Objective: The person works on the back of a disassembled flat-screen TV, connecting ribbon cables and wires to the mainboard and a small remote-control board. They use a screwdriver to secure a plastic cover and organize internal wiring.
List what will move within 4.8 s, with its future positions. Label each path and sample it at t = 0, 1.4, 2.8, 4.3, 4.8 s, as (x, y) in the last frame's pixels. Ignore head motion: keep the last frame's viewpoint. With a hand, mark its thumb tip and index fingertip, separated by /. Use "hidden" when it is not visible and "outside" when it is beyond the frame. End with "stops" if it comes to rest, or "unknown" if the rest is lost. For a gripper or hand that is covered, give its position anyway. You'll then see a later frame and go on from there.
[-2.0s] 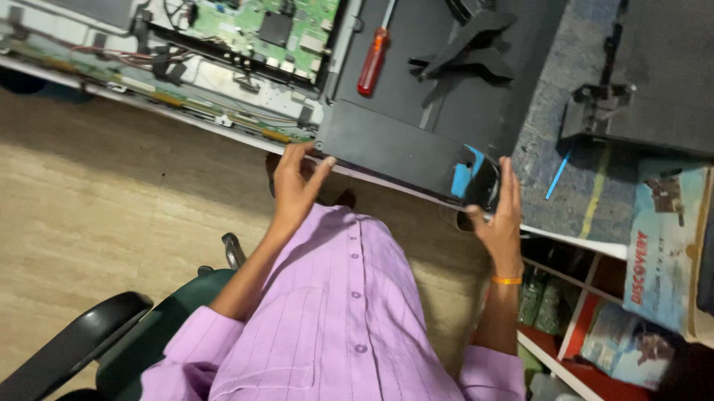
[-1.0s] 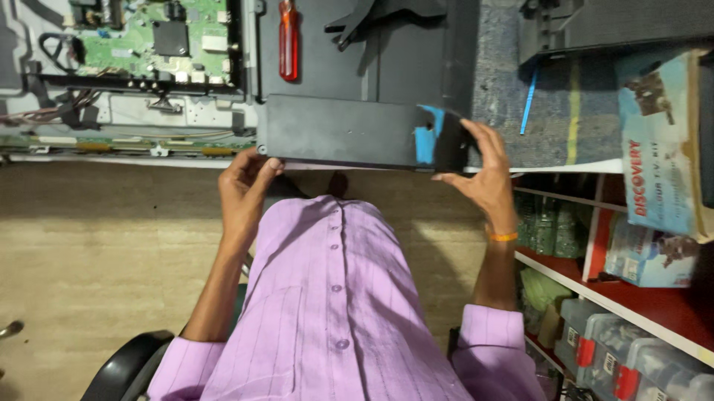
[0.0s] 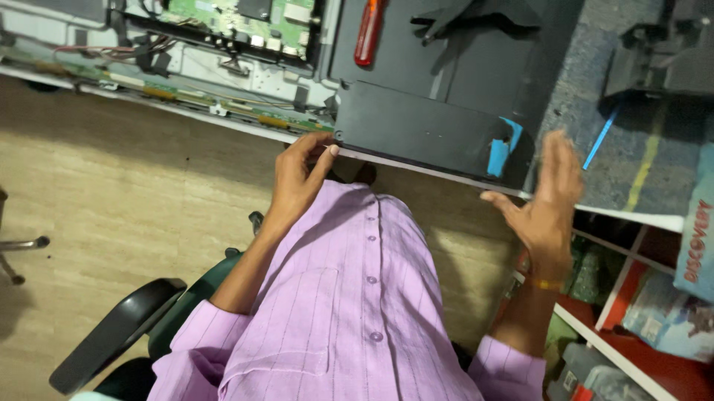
thin black wire: hidden (224, 90) (224, 90) (222, 107) (217, 100)
left hand: (333, 148)/(331, 138) (285, 158)/(290, 152) (114, 26)/(159, 37) (163, 86)/(186, 90) (111, 29)/(126, 30)
right hand: (483, 195)/(555, 134) (357, 145)/(371, 92) (226, 140)/(230, 134) (236, 123)/(240, 116) (230, 114)/(234, 105)

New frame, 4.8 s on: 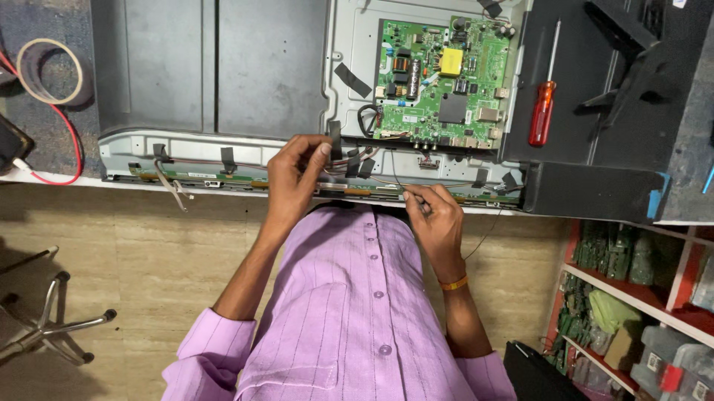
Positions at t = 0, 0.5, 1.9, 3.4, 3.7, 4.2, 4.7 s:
thin black wire: (400, 186) (389, 183) (407, 168) (398, 171) (387, 173) (401, 174) (391, 165)
left hand: (327, 146)/(329, 141) (320, 126)/(322, 120) (347, 124)/(350, 115) (355, 135)/(352, 122) (354, 134)/(353, 125) (351, 136)/(353, 128) (356, 149)/(347, 139)
right hand: (408, 195)/(408, 186) (395, 189)/(394, 180) (406, 175)/(410, 169) (400, 183)/(402, 170) (383, 186)/(389, 174) (400, 183)/(406, 184) (393, 173)/(397, 176)

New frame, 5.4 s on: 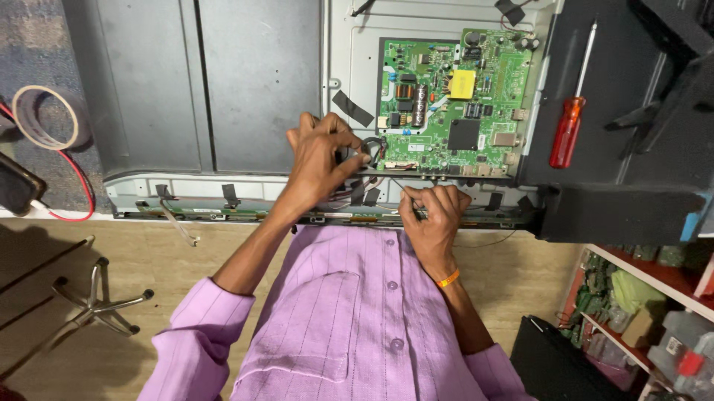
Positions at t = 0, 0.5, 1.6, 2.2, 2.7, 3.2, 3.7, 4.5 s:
thin black wire: (402, 187) (388, 196) (378, 192) (383, 195) (388, 202) (390, 210) (416, 206) (446, 212)
left hand: (365, 160)/(358, 152) (368, 153)/(358, 152) (360, 192)/(357, 167) (350, 190)/(350, 173) (358, 191)/(354, 170) (353, 170)/(353, 158) (358, 160)/(360, 149) (409, 213)/(423, 197)
right hand: (403, 195)/(408, 196) (391, 202)/(394, 201) (378, 194)/(387, 206) (383, 194)/(392, 209) (390, 206)/(396, 210) (386, 220)/(391, 216) (419, 212)/(422, 210) (453, 216)/(459, 214)

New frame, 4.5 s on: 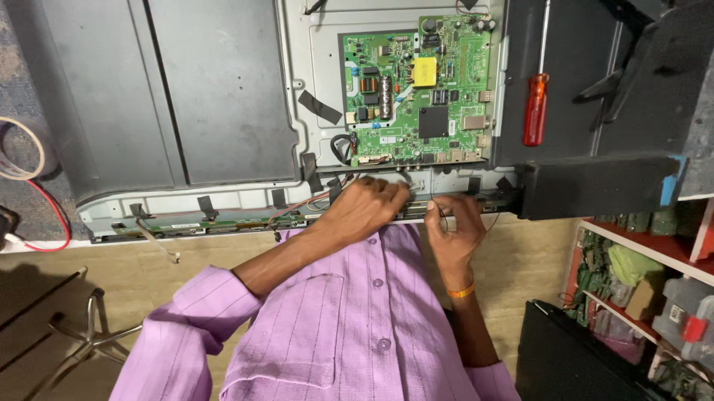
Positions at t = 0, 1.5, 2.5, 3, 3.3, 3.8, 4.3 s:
thin black wire: (424, 199) (413, 174) (417, 176) (411, 174) (411, 172) (420, 190) (425, 181)
left hand: (387, 204)/(399, 187) (398, 206)/(406, 169) (396, 203)/(406, 169) (398, 202)/(403, 173) (395, 203)/(404, 172) (400, 201)/(404, 171) (399, 209)/(407, 179)
right hand: (431, 202)/(437, 200) (416, 179)/(417, 174) (419, 184)/(425, 173) (416, 182)/(416, 173) (415, 180)/(420, 169) (421, 197)/(429, 182) (429, 188)/(432, 180)

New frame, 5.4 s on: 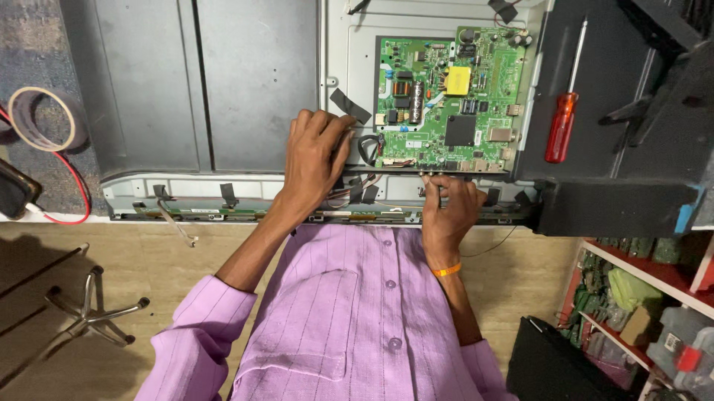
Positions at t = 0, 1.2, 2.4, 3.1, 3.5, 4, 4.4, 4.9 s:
thin black wire: (427, 179) (449, 194) (433, 185) (440, 191) (436, 187) (437, 188) (430, 181) (447, 187)
left hand: (350, 134)/(352, 119) (346, 135)/(349, 124) (353, 137)/(356, 125) (346, 146)/(369, 133) (370, 146)/(365, 130) (369, 139)/(362, 129) (367, 145)/(364, 134) (358, 140)/(351, 132)
right hand: (425, 179)/(433, 182) (448, 200)/(453, 197) (434, 186)/(442, 188) (439, 198)/(444, 193) (434, 192)/(439, 187) (434, 194)/(440, 186) (428, 184)/(434, 181) (444, 191)/(451, 181)

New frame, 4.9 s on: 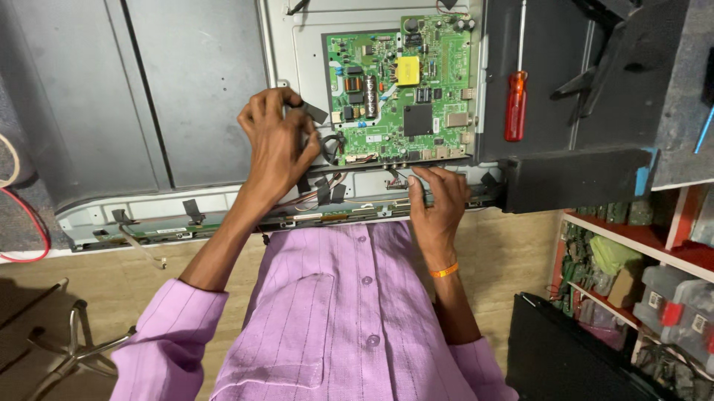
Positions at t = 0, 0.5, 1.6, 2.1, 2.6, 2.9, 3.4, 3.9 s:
thin black wire: (409, 176) (432, 185) (414, 198) stops
left hand: (316, 140)/(308, 132) (296, 132)/(294, 117) (312, 137)/(320, 121) (314, 140)/(322, 122) (314, 140)/(322, 123) (313, 140)/(322, 123) (313, 136)/(321, 120) (304, 114)/(298, 100)
right hand: (410, 181)/(415, 170) (434, 187)/(439, 177) (466, 145)/(483, 127) (465, 142)/(477, 120) (464, 143)/(475, 122) (464, 142)/(474, 122) (464, 143)/(474, 121) (445, 169)/(458, 159)

